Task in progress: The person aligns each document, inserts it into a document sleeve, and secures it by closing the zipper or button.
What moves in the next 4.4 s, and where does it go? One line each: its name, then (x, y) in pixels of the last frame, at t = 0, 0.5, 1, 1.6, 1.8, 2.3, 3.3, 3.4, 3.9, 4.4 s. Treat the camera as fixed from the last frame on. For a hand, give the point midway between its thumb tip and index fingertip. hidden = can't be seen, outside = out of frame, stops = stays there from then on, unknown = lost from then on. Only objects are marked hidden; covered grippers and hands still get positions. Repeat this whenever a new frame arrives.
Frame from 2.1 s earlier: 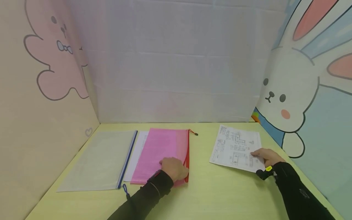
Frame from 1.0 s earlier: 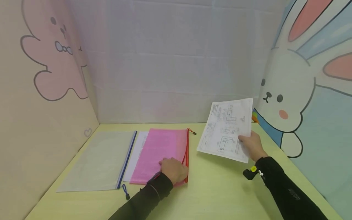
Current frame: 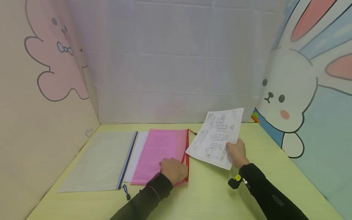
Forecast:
white sheet with technical drawings: (217, 137) (211, 141) (209, 149) (209, 153) (209, 153) (209, 152) (208, 152) (207, 152) (203, 153) (198, 153)
right hand: (228, 141) (223, 144) (220, 150) (220, 153) (220, 154) (221, 152) (219, 153) (218, 153) (214, 153) (209, 153)

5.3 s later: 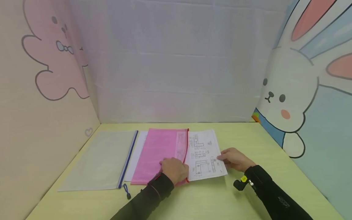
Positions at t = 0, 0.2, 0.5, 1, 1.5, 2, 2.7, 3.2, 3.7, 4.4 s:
white sheet with technical drawings: (199, 153) (198, 153) (195, 153) (189, 153) (189, 154) (187, 153) (179, 154) (178, 154) (178, 154) (172, 153)
right hand: (215, 158) (215, 157) (211, 157) (207, 158) (210, 162) (208, 161) (199, 162) (200, 163) (200, 164) (192, 164)

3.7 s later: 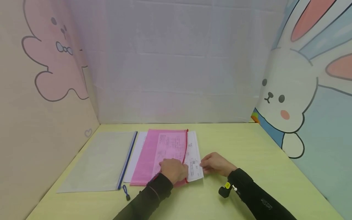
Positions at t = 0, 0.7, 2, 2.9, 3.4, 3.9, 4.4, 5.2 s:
white sheet with technical drawings: (177, 155) (171, 154) (168, 155) (163, 155) (163, 154) (166, 155) (173, 156) (183, 155)
pink document sleeve with red zipper: (163, 155) (163, 155) (163, 155) (163, 155) (163, 154) (166, 155) (173, 156) (183, 155)
left hand: (179, 169) (180, 168) (180, 165) (183, 161) (183, 161) (185, 169) (188, 175) (191, 179)
right hand: (199, 165) (191, 165) (188, 163) (183, 161) (183, 162) (191, 162) (206, 155) (220, 150)

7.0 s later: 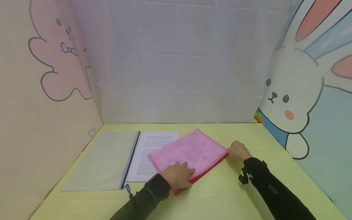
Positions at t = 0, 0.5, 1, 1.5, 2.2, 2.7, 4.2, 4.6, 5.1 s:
right hand: (231, 152) (230, 155) (228, 156) (224, 158) (223, 159) (219, 161) (215, 165) stops

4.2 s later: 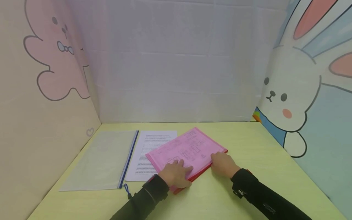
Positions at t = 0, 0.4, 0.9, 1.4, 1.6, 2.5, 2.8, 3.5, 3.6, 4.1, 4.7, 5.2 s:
right hand: (214, 164) (214, 164) (213, 165) (209, 168) (209, 168) (201, 175) (201, 175) (194, 178) (192, 178) (191, 179) (202, 175) (203, 165)

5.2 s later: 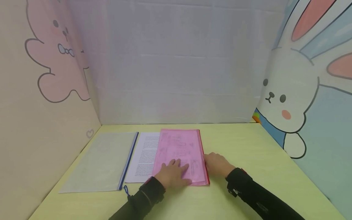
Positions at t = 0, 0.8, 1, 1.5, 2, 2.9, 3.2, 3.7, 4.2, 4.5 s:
right hand: (203, 166) (205, 166) (205, 168) (206, 170) (206, 172) (207, 176) (208, 177) (209, 178) (210, 182) (210, 184)

